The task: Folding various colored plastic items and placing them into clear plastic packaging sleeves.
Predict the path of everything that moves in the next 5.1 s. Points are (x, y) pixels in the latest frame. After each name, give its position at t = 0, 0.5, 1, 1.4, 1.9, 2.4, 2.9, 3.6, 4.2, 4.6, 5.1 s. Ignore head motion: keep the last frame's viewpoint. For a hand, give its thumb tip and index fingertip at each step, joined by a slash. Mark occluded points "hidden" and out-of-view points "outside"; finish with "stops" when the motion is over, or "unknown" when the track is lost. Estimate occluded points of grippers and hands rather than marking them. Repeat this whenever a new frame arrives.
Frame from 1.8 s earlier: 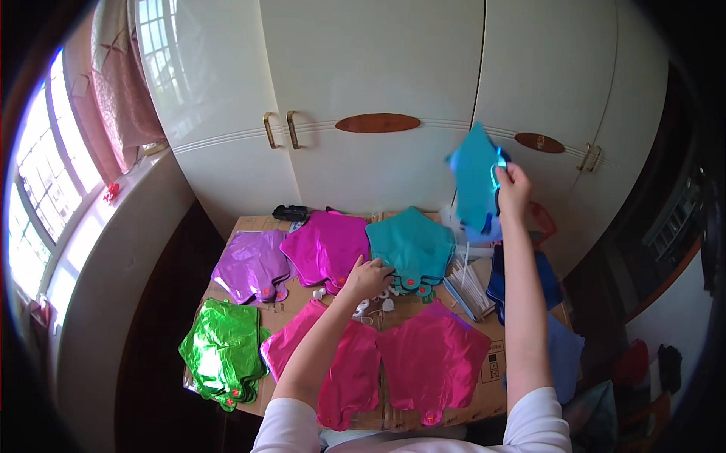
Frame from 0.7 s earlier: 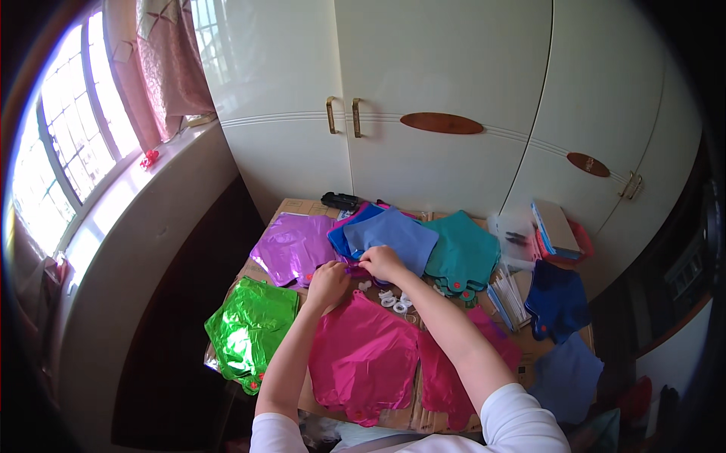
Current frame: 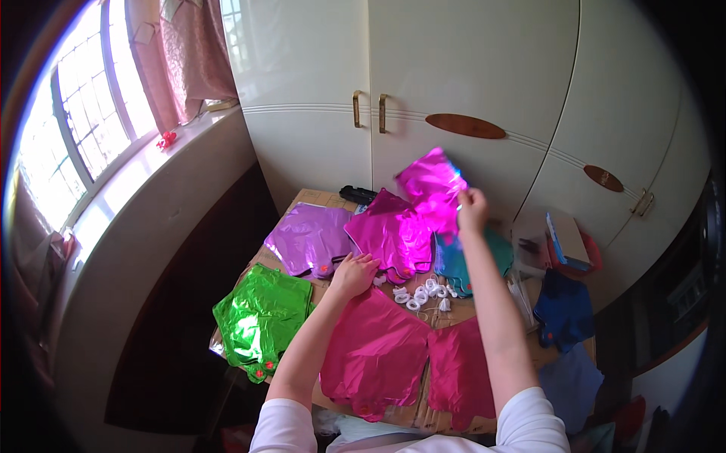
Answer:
stack of assorted star-shaped foil balloons: (436, 193) (352, 201) (322, 235) (324, 235) (296, 198) (275, 312) (278, 313) (279, 308) (495, 281) (480, 377) (473, 367)
left hand: (375, 270)/(377, 260) (313, 262)/(310, 259) (284, 277)/(282, 273) (294, 272)/(291, 265) (296, 277)/(291, 271) (222, 341)/(219, 334) (240, 358)/(235, 347) (253, 349)/(247, 332) (290, 346)/(285, 323) (425, 356)/(433, 351) (430, 336)/(436, 335)
right hand: (458, 188)/(461, 194) (324, 229)/(322, 228) (302, 271)/(305, 268) (300, 257)/(304, 254) (317, 190)/(312, 187) (245, 356)/(249, 355) (246, 347)/(250, 341) (247, 325)/(249, 324) (529, 320)/(532, 315) (445, 428)/(446, 424) (469, 415)/(486, 394)

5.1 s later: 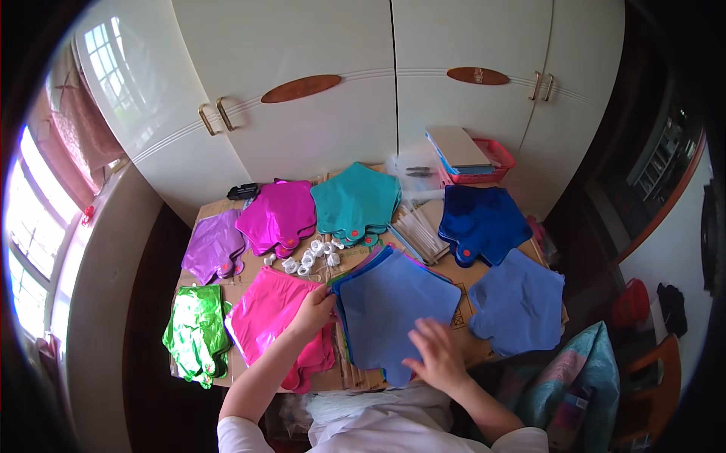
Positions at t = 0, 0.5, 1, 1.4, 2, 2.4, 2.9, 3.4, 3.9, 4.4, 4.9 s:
stack of assorted star-shaped foil balloons: (395, 311) (386, 311) (386, 343) (384, 345) (400, 353) (396, 354) (389, 352) (398, 353) (399, 351) stops
left hand: (335, 294)/(342, 291) (338, 374)/(340, 354) (397, 412)/(400, 405) (386, 392)/(403, 394) (388, 394)/(399, 396) (379, 391)/(399, 393) (392, 401)/(406, 401) (398, 404)/(404, 402) (388, 394)/(408, 392) (402, 400)/(416, 404) (399, 391)/(413, 397)
right hand: (403, 363)/(409, 335) (423, 295)/(439, 273) (417, 335)/(437, 307) (417, 333)/(434, 306) (395, 278)/(398, 279) (398, 277)/(402, 285) (367, 276)/(376, 279) (384, 280)/(399, 289) (399, 278)/(410, 287) (397, 274)/(404, 280) (397, 273)/(403, 276)

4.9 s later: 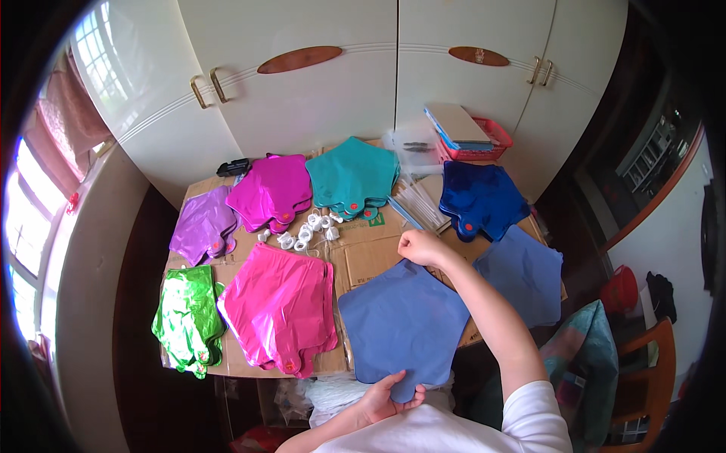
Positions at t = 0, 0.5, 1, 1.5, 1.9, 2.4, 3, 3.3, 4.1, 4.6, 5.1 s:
stack of assorted star-shaped foil balloons: (403, 326) (403, 324) (400, 323) (403, 324) (403, 325) (398, 317) (396, 313) (394, 313) (399, 315) (414, 311) (415, 314)
left hand: (403, 371)/(417, 377) (406, 375)/(417, 381) (405, 372)/(414, 377) (404, 374)/(410, 383) (406, 375)/(418, 379) (404, 372)/(414, 375) (404, 369)/(410, 372) (402, 368)/(409, 372) (359, 323)/(341, 326) (382, 341)/(375, 336) (389, 343)/(382, 337)
right hand: (397, 248)/(402, 251) (391, 252)/(406, 257) (394, 256)/(403, 256) (404, 258)/(404, 255) (394, 254)/(403, 253) (392, 251)/(400, 250) (391, 317)/(389, 299) (392, 323)/(389, 298) (384, 329)/(381, 292) (387, 332)/(383, 299) (397, 313)/(392, 294)

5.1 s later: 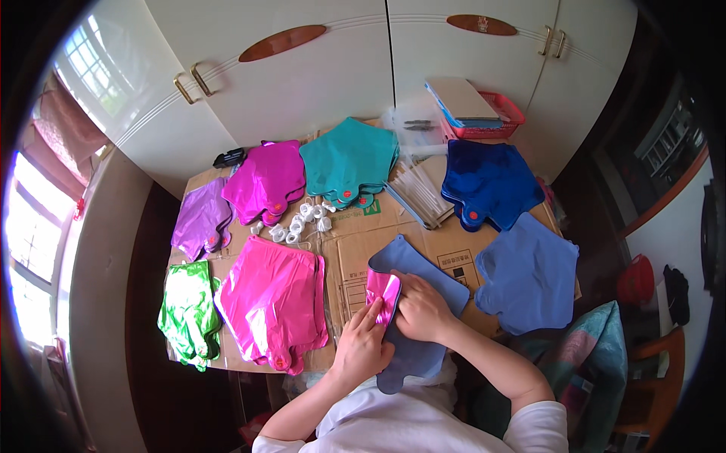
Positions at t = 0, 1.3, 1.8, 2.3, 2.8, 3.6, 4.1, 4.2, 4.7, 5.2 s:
stack of assorted star-shaped foil balloons: (413, 310) (410, 311) (412, 307) (413, 305) (400, 289) (395, 290) (398, 289) (396, 288) (405, 295) (404, 295)
right hand: (393, 309)/(389, 288) (391, 313)/(395, 291) (386, 341)/(392, 309) (387, 340)/(391, 308) (380, 316)/(381, 286) (381, 322)/(379, 282) (382, 330)/(380, 282) (382, 327)/(380, 282) (418, 256)/(432, 242) (434, 269)/(443, 258)

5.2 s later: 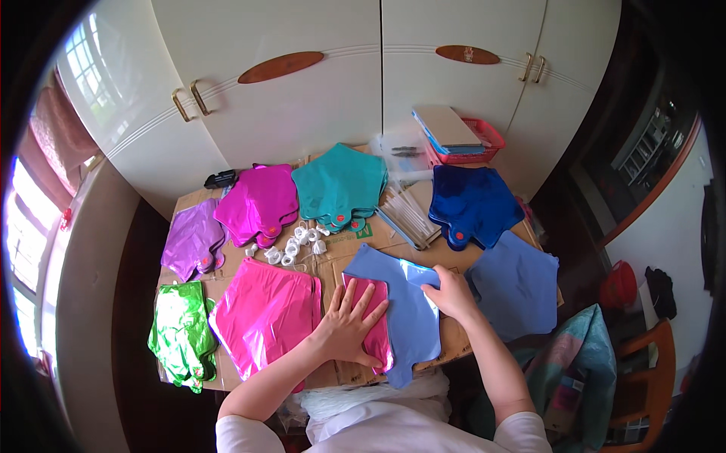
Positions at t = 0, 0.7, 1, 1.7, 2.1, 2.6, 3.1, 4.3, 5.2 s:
stack of assorted star-shaped foil balloons: (397, 313) (381, 307) stops
left hand: (382, 362)/(386, 300) (385, 360)/(378, 297) (379, 343)/(371, 303) (357, 298)/(351, 294) (357, 299)/(349, 296) (356, 300)/(348, 295) (355, 298)/(349, 293) (381, 295)/(380, 262) (351, 295)/(345, 291)
right hand: (424, 287)/(432, 277) (389, 330)/(397, 296) (385, 332)/(386, 305) (384, 334)/(382, 314) (385, 336)/(380, 315) stops

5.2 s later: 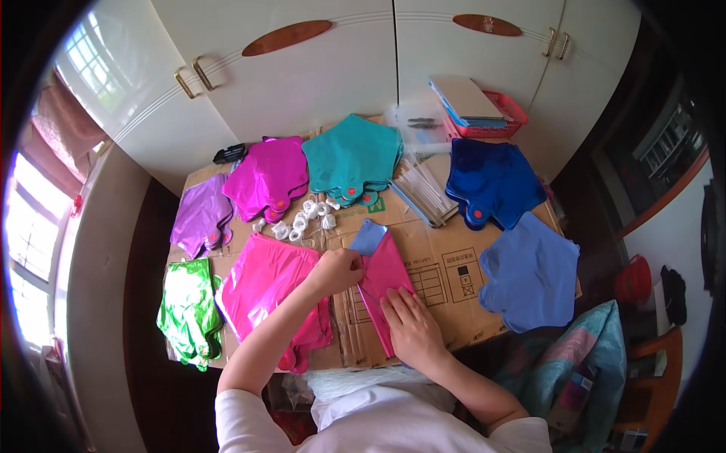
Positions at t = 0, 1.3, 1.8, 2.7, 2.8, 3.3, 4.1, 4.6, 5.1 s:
stack of assorted star-shaped foil balloons: (387, 288) (392, 295) (397, 295) (392, 292) (391, 293) (386, 290) (389, 289) (391, 294) (395, 308)
left hand: (361, 272)/(355, 268) (391, 277)/(390, 235) (393, 276)/(391, 234) (396, 277)/(389, 234) (396, 276)/(388, 234) (367, 282)/(344, 261) (378, 301)/(356, 295) (379, 302)/(366, 293) (377, 302)/(375, 292)
right hand: (393, 322)/(387, 299) (419, 321)/(407, 311) (416, 300)/(406, 278) (402, 315)/(404, 309) (403, 315)/(401, 303) (397, 320)/(388, 306) (397, 320)/(388, 307) (398, 314)/(403, 297) (399, 314)/(405, 296)

